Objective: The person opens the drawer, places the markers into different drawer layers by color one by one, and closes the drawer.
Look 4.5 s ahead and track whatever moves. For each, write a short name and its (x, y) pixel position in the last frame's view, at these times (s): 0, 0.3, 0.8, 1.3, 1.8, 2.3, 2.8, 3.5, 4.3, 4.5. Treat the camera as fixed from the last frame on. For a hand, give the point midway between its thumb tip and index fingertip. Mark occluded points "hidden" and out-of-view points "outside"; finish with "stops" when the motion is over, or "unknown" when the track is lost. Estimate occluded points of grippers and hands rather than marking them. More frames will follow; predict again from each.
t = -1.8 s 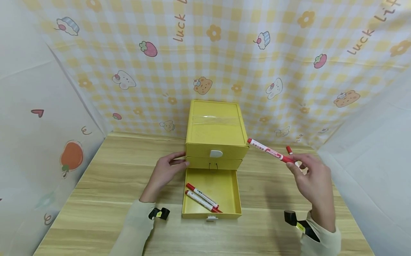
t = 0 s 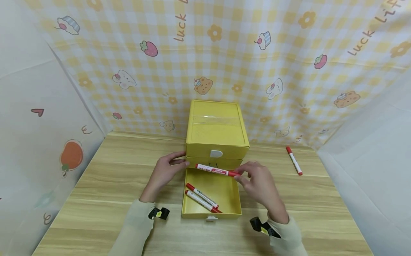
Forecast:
red and white marker: (217, 171) (213, 175) (209, 182) (207, 183) (206, 185) (205, 187) (205, 186) (205, 192) stops
right hand: (232, 177) (227, 181) (221, 186) (217, 189) (218, 190) (218, 194) (217, 194) (231, 178) (272, 162) (282, 162)

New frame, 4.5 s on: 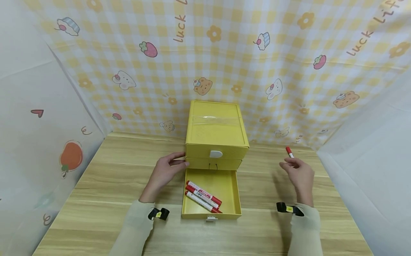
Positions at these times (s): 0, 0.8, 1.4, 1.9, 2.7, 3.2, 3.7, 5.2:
red and white marker: (292, 157) (292, 157) (294, 160) (295, 161) (293, 161) (288, 157) (281, 151) (261, 157)
right hand: (282, 162) (300, 170) (301, 172) (300, 172) (301, 173) (297, 168) (291, 161) (279, 170)

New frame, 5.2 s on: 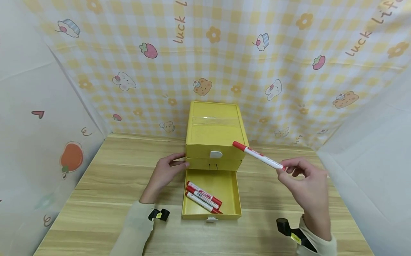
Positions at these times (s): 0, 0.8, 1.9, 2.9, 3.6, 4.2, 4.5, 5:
red and white marker: (260, 156) (233, 168) (215, 179) (210, 183) (207, 183) (206, 183) (206, 183) (206, 189)
right hand: (279, 170) (251, 176) (228, 183) (220, 189) (218, 190) (218, 189) (219, 189) (222, 186)

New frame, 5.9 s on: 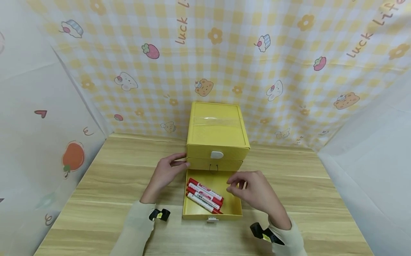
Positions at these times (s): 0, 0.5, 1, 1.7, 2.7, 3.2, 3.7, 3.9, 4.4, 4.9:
red and white marker: (205, 194) (205, 194) (205, 194) (205, 194) (205, 190) (205, 185) (205, 180) (205, 178) (206, 174) hidden
red and white marker: (207, 189) (207, 189) (207, 189) (207, 189) (206, 187) (206, 180) (206, 175) (207, 174) hidden hidden
yellow drawer with white handle: (213, 195) (213, 195) (213, 195) (212, 196) (211, 192) (211, 186) (211, 182) (211, 180) (211, 178) (211, 176)
right hand: (226, 189) (224, 199) (221, 222) (213, 224) (214, 218) (214, 208) (214, 200) (214, 197) (214, 191) (214, 185)

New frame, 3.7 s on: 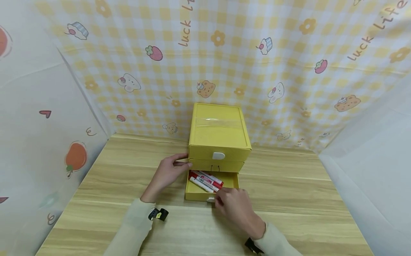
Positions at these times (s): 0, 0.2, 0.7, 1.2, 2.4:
yellow drawer with white handle: (213, 183) (213, 181) (213, 179) (212, 177) (212, 174)
right hand: (215, 201) (215, 198) (215, 192) (215, 186) (215, 180)

